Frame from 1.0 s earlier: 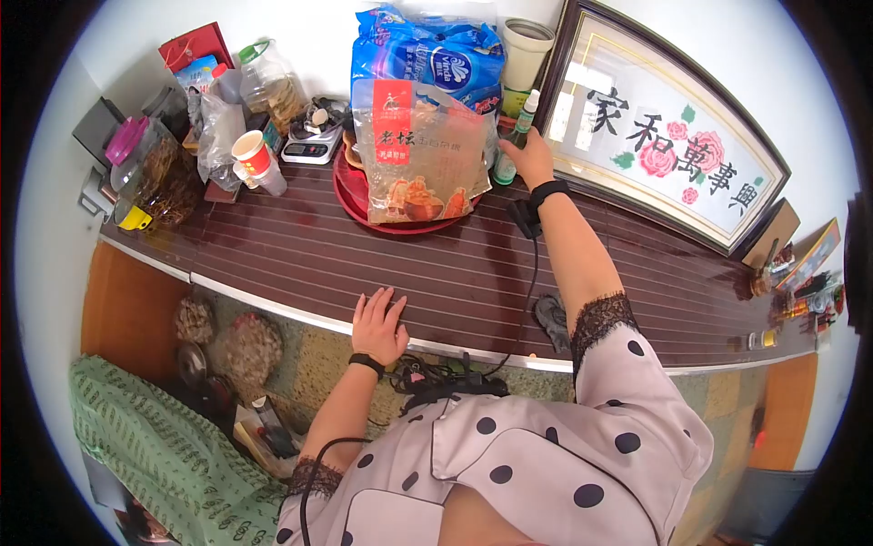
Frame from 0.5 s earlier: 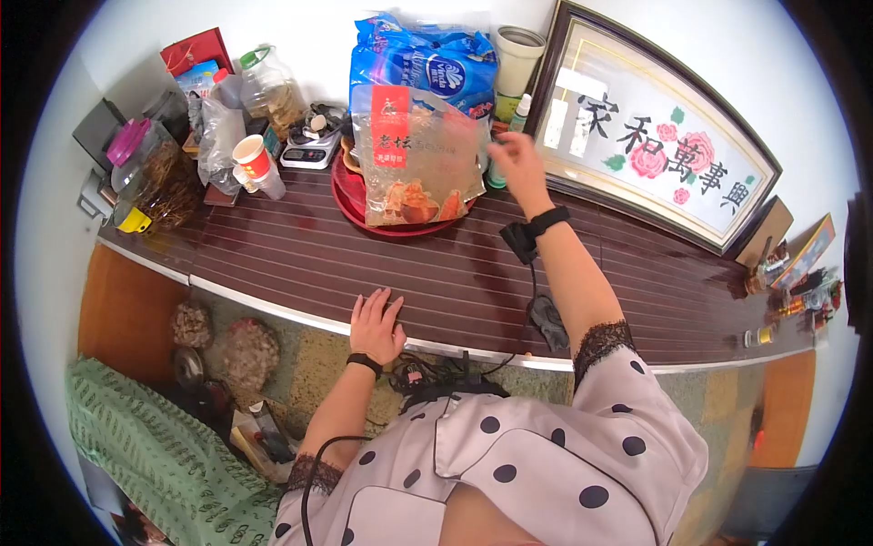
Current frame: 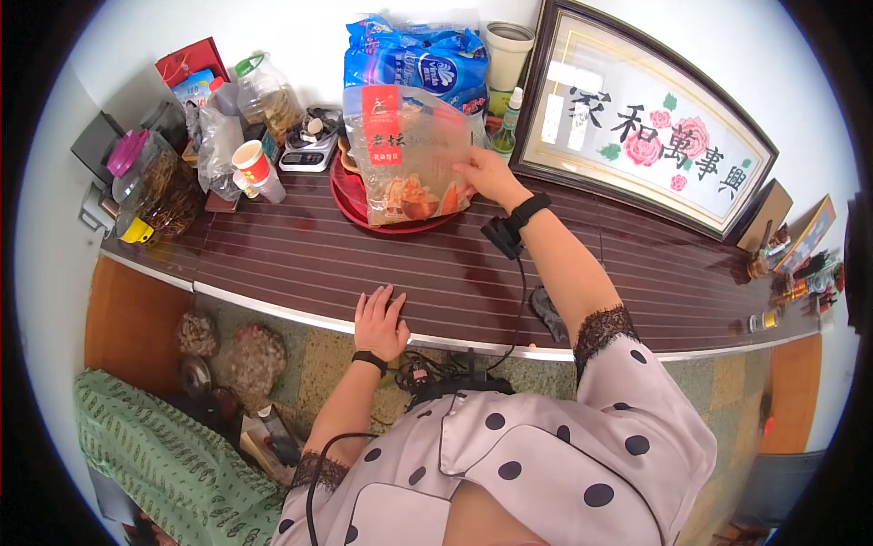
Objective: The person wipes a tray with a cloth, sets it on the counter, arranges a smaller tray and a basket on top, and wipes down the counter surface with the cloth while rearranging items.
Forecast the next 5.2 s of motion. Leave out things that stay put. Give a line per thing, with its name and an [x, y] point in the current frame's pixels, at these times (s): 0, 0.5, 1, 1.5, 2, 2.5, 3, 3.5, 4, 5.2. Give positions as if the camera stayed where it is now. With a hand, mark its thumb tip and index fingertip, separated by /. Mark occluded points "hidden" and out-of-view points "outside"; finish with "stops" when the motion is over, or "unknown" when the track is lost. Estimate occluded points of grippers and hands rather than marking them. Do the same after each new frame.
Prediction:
translucent snack bag with red label: [412, 156] [422, 157] [424, 164] [424, 164] [434, 174] [404, 155] [403, 141] [380, 163] [404, 161] [383, 150]
dark gray cloth: [548, 313] [548, 313] [548, 313] [571, 287] [556, 261] stops
right hand: [454, 165]/[455, 161] [469, 161]/[477, 142] [515, 186]/[525, 158] [550, 315]/[549, 283] [528, 276]/[533, 249] stops

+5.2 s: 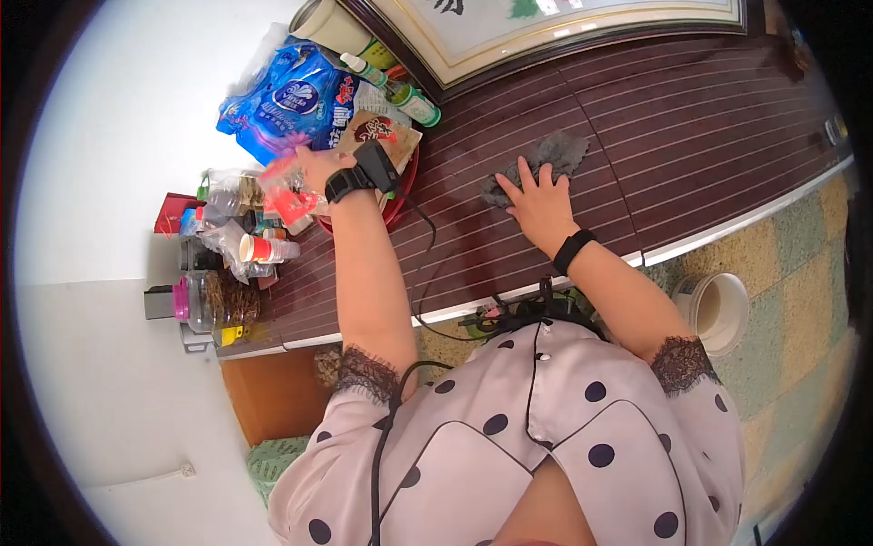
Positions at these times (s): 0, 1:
translucent snack bag with red label: [311, 184] [339, 163]
dark gray cloth: [537, 167] [455, 151]
left hand: [303, 145]/[323, 148] [353, 349]/[352, 340]
right hand: [514, 207]/[502, 174] [441, 180]/[437, 159]

